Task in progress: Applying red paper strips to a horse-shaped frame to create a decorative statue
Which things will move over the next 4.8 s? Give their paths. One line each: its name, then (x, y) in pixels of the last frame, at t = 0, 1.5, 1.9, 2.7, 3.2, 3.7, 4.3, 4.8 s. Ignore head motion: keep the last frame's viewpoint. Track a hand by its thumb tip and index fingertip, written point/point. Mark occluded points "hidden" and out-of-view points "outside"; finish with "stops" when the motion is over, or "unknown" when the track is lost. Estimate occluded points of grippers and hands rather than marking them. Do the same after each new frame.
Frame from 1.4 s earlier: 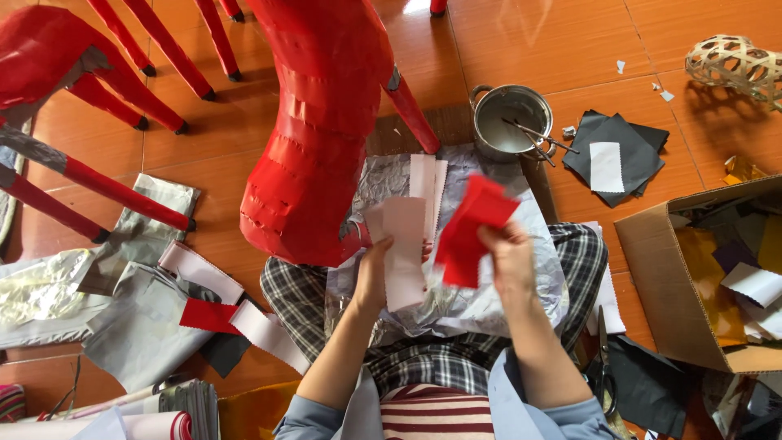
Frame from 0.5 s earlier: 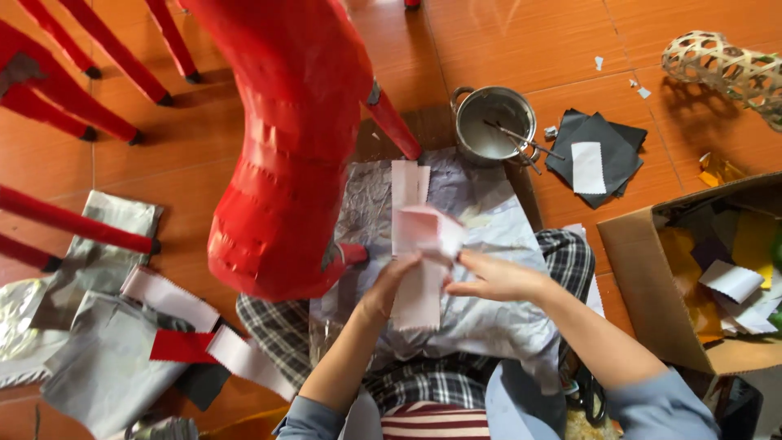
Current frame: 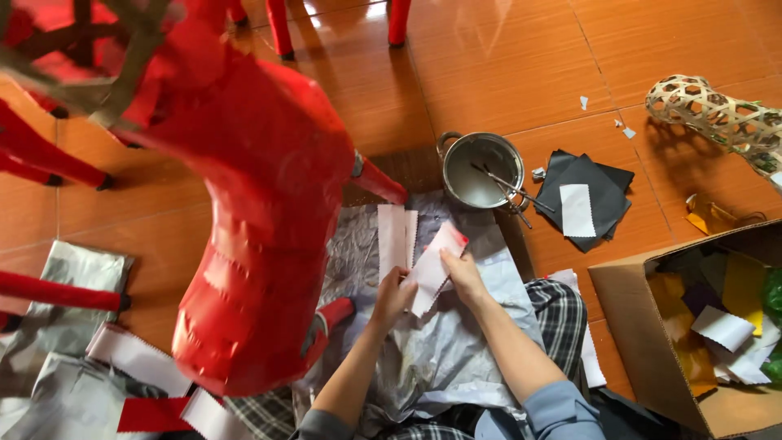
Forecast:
thin glue stick: (503, 193) (449, 252) (384, 275) (417, 324) (392, 285) (397, 265) (405, 267) (413, 249)
red paper strip with white back: hidden (385, 264) (390, 285) (382, 271) stops
left hand: (419, 284)/(410, 274) (394, 278)/(384, 274) (390, 291)/(386, 285) (378, 290)/(379, 291) (377, 292)/(376, 292) (380, 295)/(381, 293) stops
right hand: (434, 248)/(439, 241) (460, 263)/(451, 256) (405, 287)/(398, 280) (445, 352)/(441, 344) (430, 311)/(410, 291) (417, 286)/(404, 271) (431, 300)/(414, 279) (448, 283)/(433, 259)

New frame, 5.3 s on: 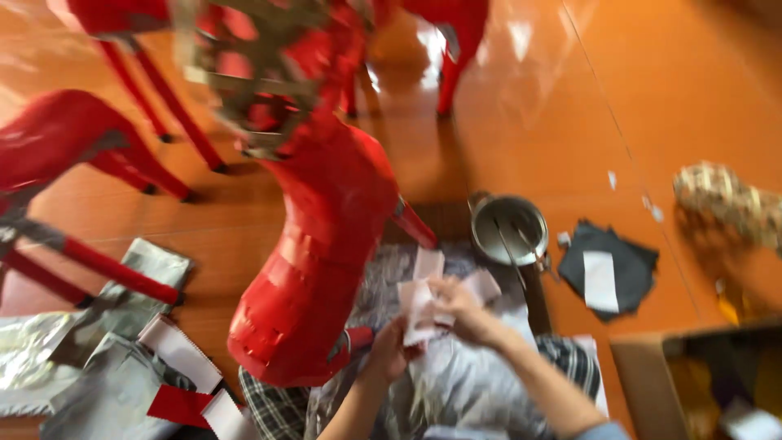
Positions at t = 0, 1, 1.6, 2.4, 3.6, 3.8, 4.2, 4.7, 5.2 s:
thin glue stick: (508, 251) (508, 251) (508, 251) (508, 251) (508, 251) (508, 251) (508, 251) (500, 241) (477, 273)
red paper strip with white back: (419, 310) (266, 168) (287, 163) (282, 175) (277, 146) stops
red paper strip with white back: hidden hidden hidden hidden hidden hidden (422, 282) (420, 287) (405, 303)
left hand: (407, 315)/(419, 319) (189, 137)/(204, 138) (229, 101)/(246, 104) (241, 98)/(250, 77) (213, 209)/(234, 170) (416, 315)/(415, 287) (437, 318)/(424, 303) (433, 306)/(433, 292) (404, 325)/(399, 315)
right hand: (435, 317)/(420, 294) (331, 153)/(333, 155) (328, 130)/(328, 127) (317, 137)/(292, 127) (405, 183)/(400, 192) (435, 315)/(432, 313) (459, 367)/(458, 340) (508, 272)/(506, 250) (479, 292)/(473, 286)

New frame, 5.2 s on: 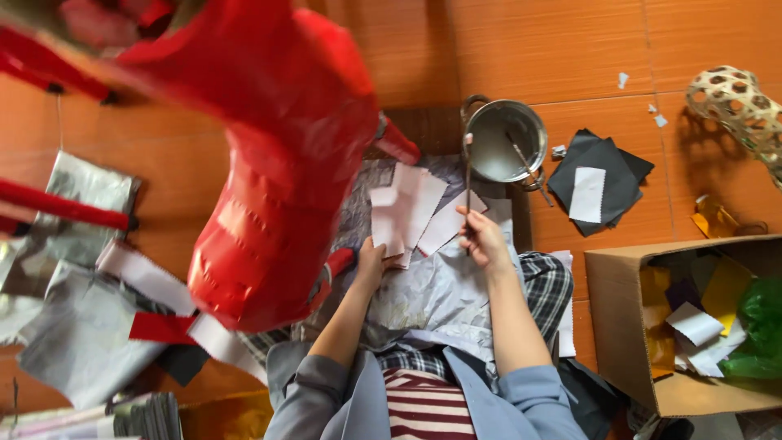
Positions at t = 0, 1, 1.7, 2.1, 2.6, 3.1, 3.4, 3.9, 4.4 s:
thin glue stick: (468, 193) (395, 255) (389, 238) (403, 235) (413, 206) (520, 204) stops
red paper strip with white back: (387, 221) (392, 251) (397, 248) (392, 240) (382, 228) (414, 236) (398, 248) (212, 57) outside
left hand: (386, 245)/(381, 234) (374, 244)/(379, 241) (383, 247)/(386, 246) (386, 250)/(389, 249) (384, 245)/(388, 243) (400, 238)/(414, 234) (387, 266)/(386, 251) outside outside
right hand: (468, 213)/(461, 206) (430, 277)/(420, 267) (412, 253)/(394, 235) (425, 252)/(406, 234) (446, 240)/(435, 222) (417, 241)/(410, 236) (393, 272)/(387, 262) (322, 81)/(326, 73) outside/(315, 6)

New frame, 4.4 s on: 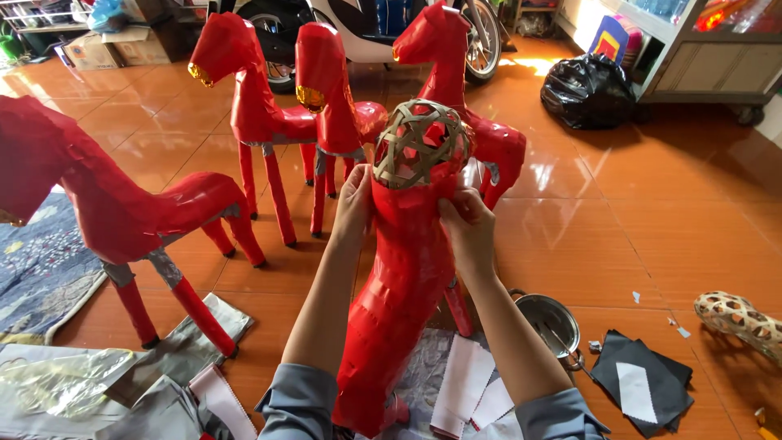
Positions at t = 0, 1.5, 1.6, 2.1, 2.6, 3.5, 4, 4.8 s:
thin glue stick: (541, 339) (541, 339) (541, 339) (541, 339) (541, 339) (541, 339) (550, 343) (529, 352)
red paper strip with white back: hidden hidden hidden hidden hidden (466, 350) (459, 376) (450, 379)
left hand: (370, 165)/(380, 171) (357, 182)/(391, 180) (359, 177)/(397, 183) (349, 183)/(370, 184) (363, 177)/(398, 200) (436, 337)/(432, 314) (461, 407)/(448, 395) (449, 400)/(442, 393)
right hand: (443, 201)/(446, 204) (405, 238)/(435, 202) (409, 236)/(436, 202) (444, 237)/(447, 206) (430, 238)/(428, 208) (469, 343)/(462, 332) (545, 367)/(552, 363) (542, 385)/(540, 377)

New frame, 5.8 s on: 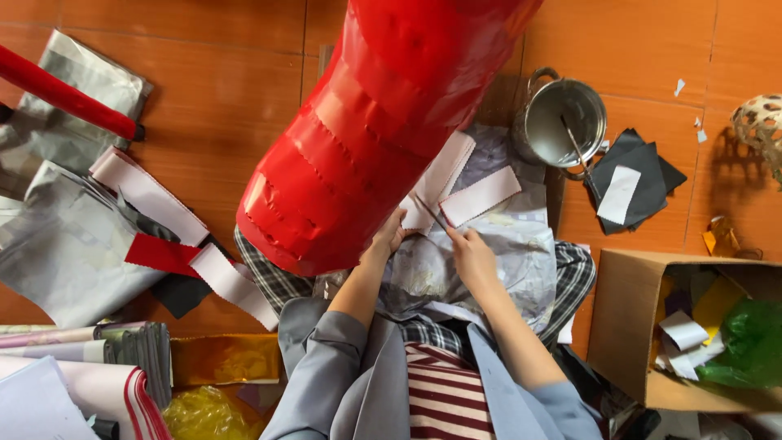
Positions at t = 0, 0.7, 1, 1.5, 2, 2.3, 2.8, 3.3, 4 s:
thin glue stick: (433, 214) (437, 193) (433, 186) (432, 181) (586, 136) (577, 164) stops
red paper strip with white back: (415, 211) (414, 196) (411, 188) (409, 188) (434, 189) (472, 174) (468, 183) outside outside
left hand: (406, 208)/(405, 203) (403, 206)/(403, 204) (403, 207)/(404, 205) (403, 205)/(406, 201) (426, 185)/(436, 191) (446, 190)/(435, 155) (321, 172)/(334, 212) unknown
right hand: (456, 243)/(448, 227) (461, 238)/(453, 212) (444, 209)/(436, 192) (455, 218)/(443, 199) (517, 191)/(535, 147) (486, 188)/(488, 186) (545, 181)/(555, 169) outside outside

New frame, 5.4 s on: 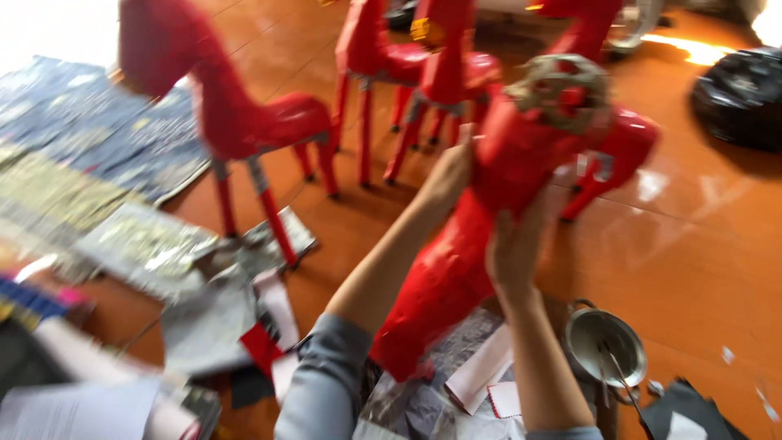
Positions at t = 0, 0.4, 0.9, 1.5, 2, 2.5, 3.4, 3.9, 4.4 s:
thin glue stick: (617, 373) (617, 373) (617, 373) (619, 356) (584, 350) (572, 360) (491, 390) (497, 422) (495, 342)
red paper strip with white back: hidden hidden (506, 334) (485, 359) (480, 358) (471, 361) (466, 388) (467, 382) (465, 373)
left hand: (474, 126)/(503, 144) (452, 140)/(476, 137) (506, 381)/(511, 365) (464, 382)/(459, 374) (456, 370)/(456, 372) (456, 382)/(458, 376) (459, 388)/(459, 390) stops
right hand: (503, 219)/(545, 182) (520, 211)/(542, 184) (504, 407)/(500, 397) (594, 384)/(607, 378) (569, 384)/(579, 370) (568, 392)/(557, 384) (515, 431)/(508, 420) outside (509, 391)/(501, 367)

